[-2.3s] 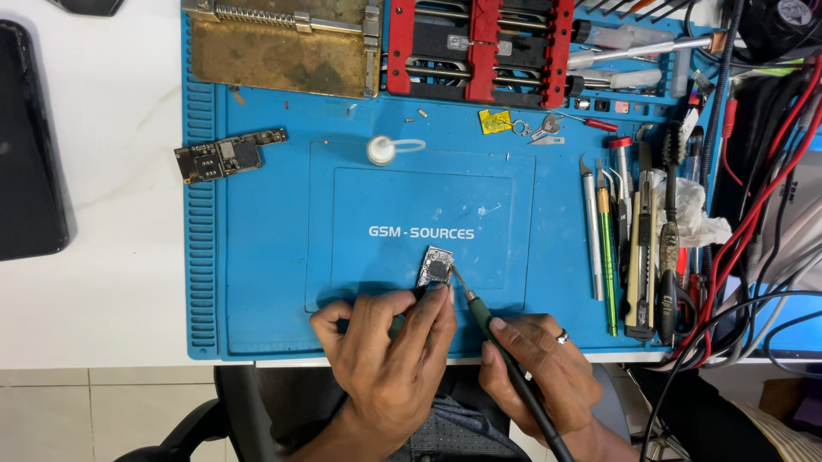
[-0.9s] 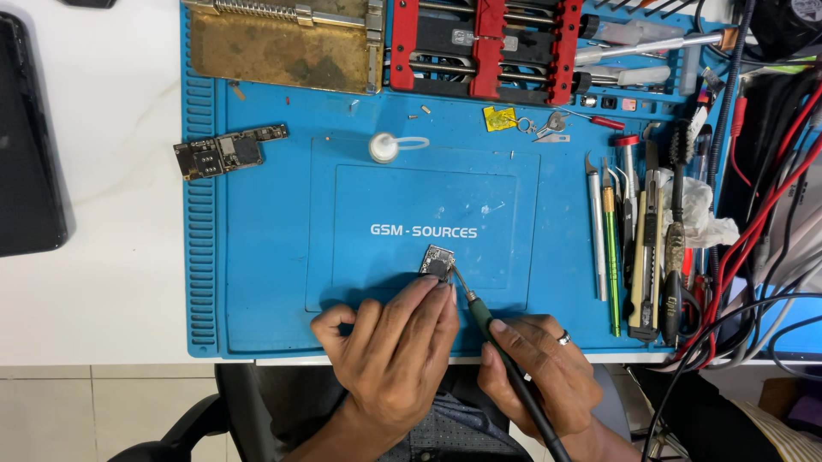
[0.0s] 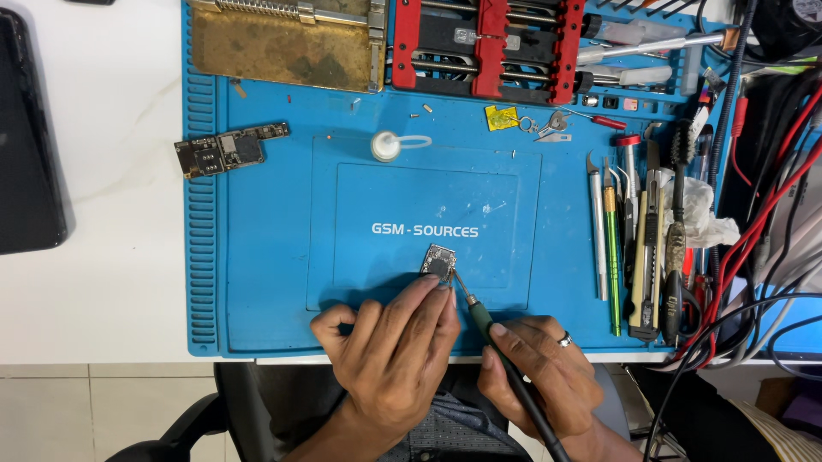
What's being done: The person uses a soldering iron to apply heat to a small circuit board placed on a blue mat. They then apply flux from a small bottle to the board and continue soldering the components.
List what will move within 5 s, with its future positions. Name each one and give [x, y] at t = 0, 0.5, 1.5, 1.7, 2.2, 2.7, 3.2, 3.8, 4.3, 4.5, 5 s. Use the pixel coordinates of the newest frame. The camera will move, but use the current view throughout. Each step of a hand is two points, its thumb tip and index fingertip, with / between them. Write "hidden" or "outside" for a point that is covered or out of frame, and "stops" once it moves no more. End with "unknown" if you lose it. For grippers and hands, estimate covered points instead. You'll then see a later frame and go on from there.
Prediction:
green and black soldering iron: [501, 353] [500, 354] [498, 358] [497, 358] [498, 362] [524, 364] [518, 354] [510, 350] [504, 349] stops
left hand: [451, 287]/[444, 294] [449, 290]/[443, 295] [448, 293]/[441, 301] [447, 294]/[439, 301] [447, 299]/[439, 305] [450, 307]/[442, 307] [449, 300]/[447, 306] [447, 285]/[446, 293] stops
right hand: [485, 354]/[499, 330] [486, 356]/[499, 334] [482, 360]/[496, 336] [483, 363]/[495, 337] [483, 361]/[495, 338] [513, 367]/[522, 343] [506, 352]/[516, 331] [495, 351]/[506, 328] [489, 353]/[499, 325] stops

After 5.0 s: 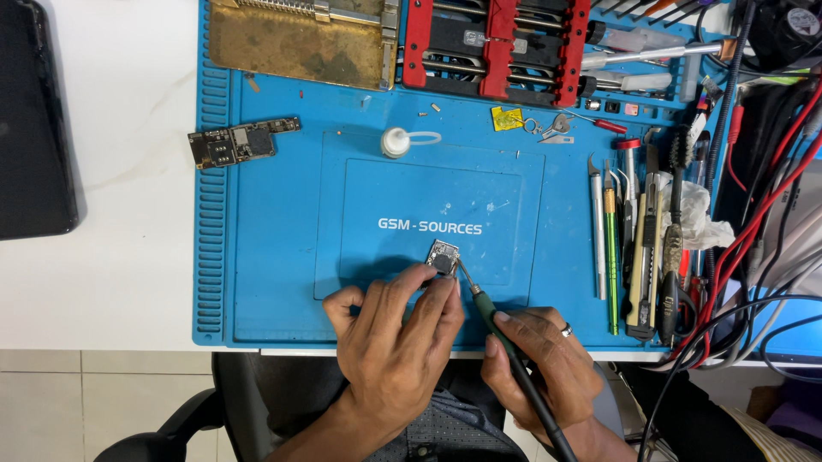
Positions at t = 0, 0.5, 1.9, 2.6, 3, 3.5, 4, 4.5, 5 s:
green and black soldering iron: [503, 343] [534, 325] [528, 324] [548, 339] [520, 363] [512, 362] stops
small L-shaped circuit board: [442, 259] [441, 260] [438, 279] stops
left hand: [449, 276]/[448, 289] [443, 301]/[440, 306] [450, 310]/[445, 316] [452, 306]/[451, 317] [451, 297]/[452, 309] [452, 300]/[451, 307] [452, 299]/[451, 306] stops
right hand: [486, 350]/[497, 319] [513, 336]/[529, 303] [506, 331]/[501, 288] [528, 342]/[530, 310] [507, 363]/[518, 339] [498, 358]/[503, 334] [492, 359]/[498, 334] stops

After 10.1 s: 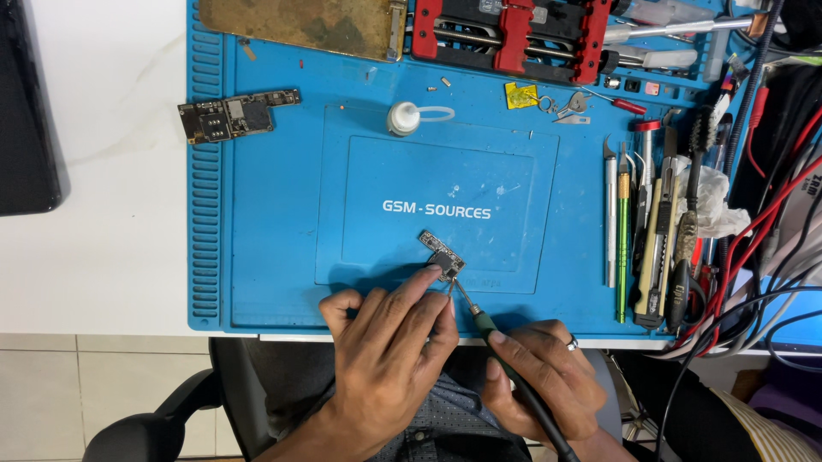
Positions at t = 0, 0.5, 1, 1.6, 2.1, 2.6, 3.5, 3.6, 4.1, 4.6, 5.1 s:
green and black soldering iron: [510, 361] [507, 365] [508, 369] [594, 361] outside [748, 374] [776, 372] [796, 372] [734, 355] [619, 275] [631, 459]
green desoldering wick spool: hidden hidden [424, 345] [339, 363] [347, 367] [353, 427] [296, 397] [306, 385] [366, 376] [363, 360] [412, 421]
black-handled scissors: hidden hidden hidden hidden hidden hidden [760, 331] [769, 338] [693, 368] [588, 247] outside
black toothbrush: [687, 223] [687, 223] [687, 223] [687, 223] [687, 223] [687, 223] [687, 223] [687, 223] [687, 223] [617, 220] [697, 322]
left hand: [448, 294]/[442, 303] [444, 297]/[439, 308] [438, 303]/[436, 320] [382, 313]/[377, 316] [394, 331]/[392, 335] [421, 402]/[415, 383] [339, 375]/[353, 361] [346, 365]/[358, 356] [442, 349]/[425, 357] [446, 332]/[445, 317] [504, 403]/[442, 390]
right hand: [493, 357]/[496, 336] [490, 362]/[494, 338] [494, 370]/[495, 345] [581, 360]/[587, 326] outside/[683, 425] [693, 355]/[723, 341] [809, 405]/[777, 365] outside/[792, 372] [711, 366]/[710, 331] [602, 286]/[605, 246] outside/[571, 417]

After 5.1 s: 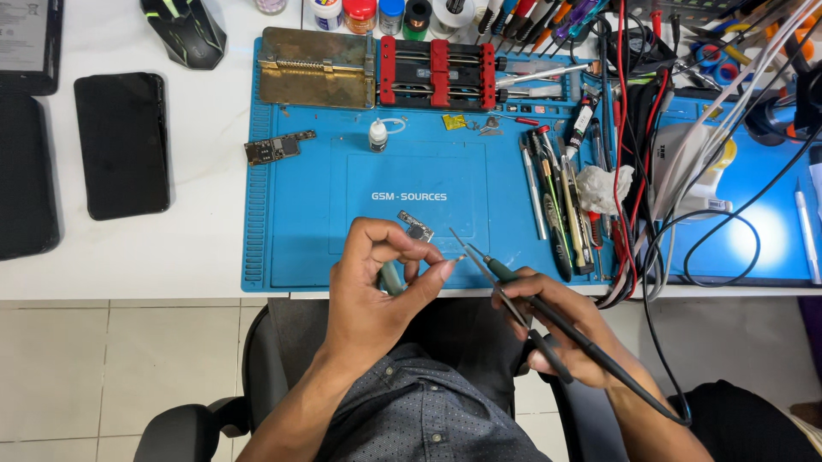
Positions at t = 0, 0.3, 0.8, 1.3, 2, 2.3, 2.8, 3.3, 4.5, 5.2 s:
green and black soldering iron: [539, 303] [539, 303] [540, 301] [549, 296] [548, 290] [549, 283] [539, 245] [507, 302] [461, 248] [485, 259]
green desoldering wick spool: [392, 278] [404, 279] [409, 278] [419, 262] [421, 252] [415, 252] [373, 288] [394, 332] [368, 269] hidden
black-handled scissors: [501, 294] [500, 287] [497, 287] [505, 279] [504, 271] [505, 261] [520, 211] [514, 217] stops
left hand: [447, 266]/[406, 252] [459, 269]/[419, 257] [464, 268]/[423, 257] [472, 251]/[436, 242] [469, 243]/[438, 235] [464, 241]/[430, 238] [415, 268]/[387, 268] [444, 316]/[417, 322] [391, 238]/[393, 236] [433, 255]/[427, 253]
right hand: [535, 361]/[504, 294] [525, 351]/[501, 290] [518, 342]/[498, 290] [519, 322]/[504, 276] [512, 314]/[502, 271] [516, 304]/[507, 259] [523, 254]/[523, 229] [469, 318]/[471, 294] [446, 249]/[430, 235] [455, 264]/[464, 248]

